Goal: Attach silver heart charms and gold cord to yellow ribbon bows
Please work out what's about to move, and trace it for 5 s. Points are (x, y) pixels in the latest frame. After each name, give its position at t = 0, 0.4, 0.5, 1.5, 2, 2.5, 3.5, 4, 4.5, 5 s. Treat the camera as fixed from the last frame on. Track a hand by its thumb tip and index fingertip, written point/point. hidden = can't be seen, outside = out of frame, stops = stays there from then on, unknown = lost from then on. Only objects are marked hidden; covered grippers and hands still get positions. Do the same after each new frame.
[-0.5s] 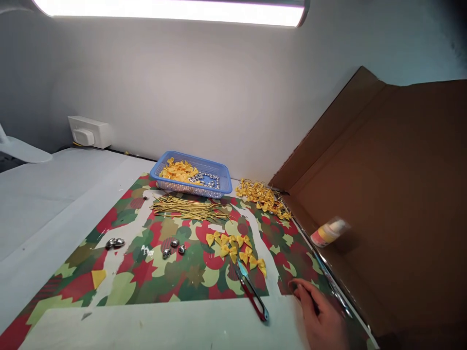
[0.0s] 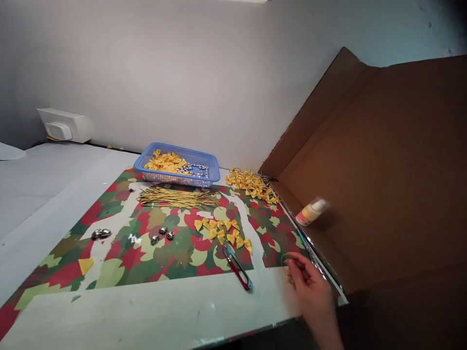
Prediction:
needle with gold thread: (284, 258) (272, 260) (267, 264) (255, 305) (275, 319) (262, 325) (245, 271) (198, 289) (224, 260) (220, 270)
right hand: (291, 258)/(289, 254) (280, 259)/(274, 261) (273, 268)/(268, 271) (277, 293)/(274, 311) (309, 289)/(298, 293) (327, 264)/(319, 286) (271, 226)/(264, 225) (201, 287)/(191, 289) (234, 254)/(232, 271) (228, 262)/(226, 279)

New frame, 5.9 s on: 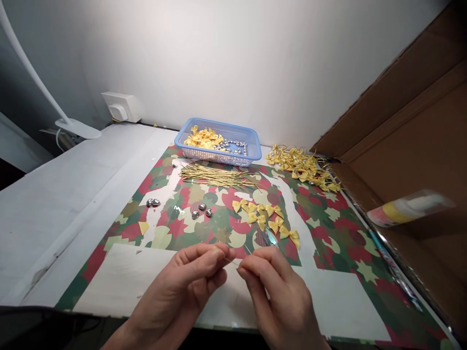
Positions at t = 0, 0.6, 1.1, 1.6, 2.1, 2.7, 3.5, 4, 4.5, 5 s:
needle with gold thread: (239, 259) (236, 271) (231, 271) (248, 262) (319, 255) (282, 264) (231, 277) hidden hidden hidden
yellow ribbon bow: (290, 234) (290, 234) (290, 234) (290, 234) (290, 234) (291, 234) (239, 266) (242, 277) (243, 265) (235, 263)
red thread snips: (270, 238) (270, 238) (270, 238) (270, 238) (270, 238) (270, 238) (276, 256) (310, 239) (313, 245) (313, 245)
left hand: (223, 250)/(221, 255) (243, 285)/(241, 315) (232, 270)/(215, 283) (229, 270)/(209, 274) (223, 283)/(206, 288) (239, 276)/(239, 270) (242, 247)/(238, 243) (240, 256)/(239, 249) (238, 254)/(236, 256) (235, 252)/(231, 248)
right hand: (253, 267)/(242, 275) (248, 261)/(237, 276) (250, 265)/(239, 277) (269, 262)/(258, 268) (332, 254)/(320, 242) (302, 232)/(299, 236) (276, 262)/(281, 271) (314, 242)/(315, 250) (242, 261)/(239, 289) (245, 250)/(252, 284)

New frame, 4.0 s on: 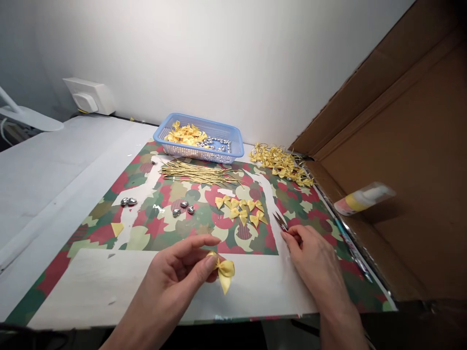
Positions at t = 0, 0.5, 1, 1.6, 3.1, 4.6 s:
yellow ribbon bow: (222, 269) (223, 258) (216, 258) (224, 261) (230, 277) (228, 276)
left hand: (220, 250)/(220, 243) (218, 248)/(217, 250) (215, 245)/(212, 243) (221, 253)/(218, 256) (225, 263)/(226, 268) (220, 265)/(223, 273)
right hand: (290, 233)/(292, 239) (222, 254)/(220, 281) (225, 243)/(232, 275) (228, 253)/(223, 261) (222, 267)/(220, 273) (230, 272)/(222, 280)

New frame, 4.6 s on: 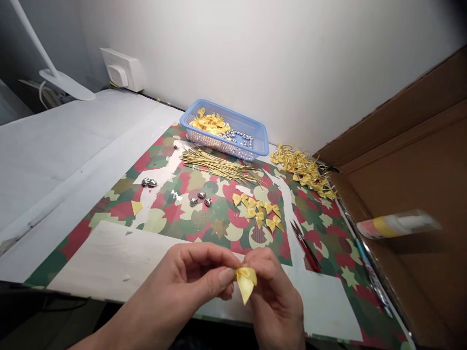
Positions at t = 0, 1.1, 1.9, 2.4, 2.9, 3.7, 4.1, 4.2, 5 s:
needle with gold thread: hidden hidden hidden hidden hidden hidden (250, 302) (244, 276) (228, 270)
yellow ribbon bow: (245, 280) (247, 283) (249, 282) (242, 269) (241, 267) (224, 245) (222, 253) (224, 252) (230, 241)
left hand: (242, 267)/(243, 277) (247, 276)/(247, 285) (249, 277)/(251, 284) (232, 266)/(240, 272) (239, 271)/(239, 271) (213, 246)/(217, 245) (213, 250)/(219, 232) (214, 251)/(220, 235) (196, 204)/(206, 208)
right hand: (246, 275)/(239, 282) (245, 274)/(240, 286) (246, 276)/(239, 288) (266, 259)/(257, 248) (247, 267)/(250, 258) unknown

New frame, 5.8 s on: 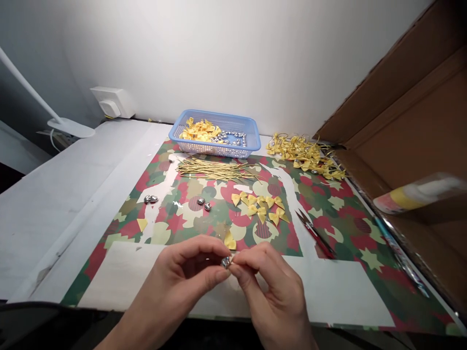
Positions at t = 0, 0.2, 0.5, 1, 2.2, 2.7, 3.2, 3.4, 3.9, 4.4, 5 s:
needle with gold thread: (233, 258) (235, 267) (238, 270) (246, 275) (300, 265) (298, 302) (248, 284) (242, 269) (242, 264) (243, 263) (246, 262)
yellow ribbon bow: (228, 242) (228, 242) (228, 242) (228, 242) (263, 277) (257, 272) (234, 261) (232, 257) (233, 255) (236, 253) (239, 256)
silver heart charm: (226, 262) (227, 278) (227, 283) (226, 272) (256, 281) (259, 287) (234, 278) (235, 273) (236, 268) stops
left hand: (229, 265)/(230, 256) (225, 280)/(236, 273) (217, 283)/(226, 251) (213, 276)/(227, 255) (243, 263)/(255, 277) (243, 269)/(254, 272) (229, 263)/(231, 251) (224, 262)/(230, 261) (218, 260)/(231, 261) (218, 262)/(231, 261) (231, 262)/(238, 258)
right hand: (239, 263)/(231, 268) (239, 273)/(234, 272) (244, 285)/(225, 282) (298, 275)/(295, 283) (380, 267)/(378, 278) (403, 329)/(408, 299) (268, 284)/(254, 300) (264, 277)/(250, 279) (266, 276)/(248, 268) (267, 278)/(248, 269) (271, 275)/(252, 265)

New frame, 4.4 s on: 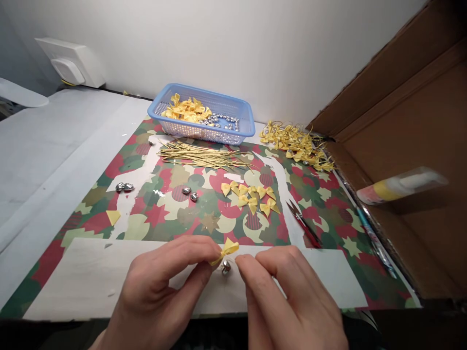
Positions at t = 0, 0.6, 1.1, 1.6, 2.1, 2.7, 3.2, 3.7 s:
yellow ribbon bow: (225, 252) (228, 254) (228, 254) (227, 256) (231, 256) (235, 259) stops
left hand: (203, 258)/(219, 260) (218, 258)/(227, 254) (203, 261)/(224, 262) (208, 256)/(223, 255) (204, 263)/(227, 259) (212, 271)/(227, 275) stops
right hand: (257, 275)/(238, 267) (263, 271)/(242, 262) (260, 271)/(241, 267) (260, 275)/(243, 270) (257, 272)/(241, 270) (253, 269)/(239, 281) (256, 266)/(233, 261) (247, 263)/(236, 275)

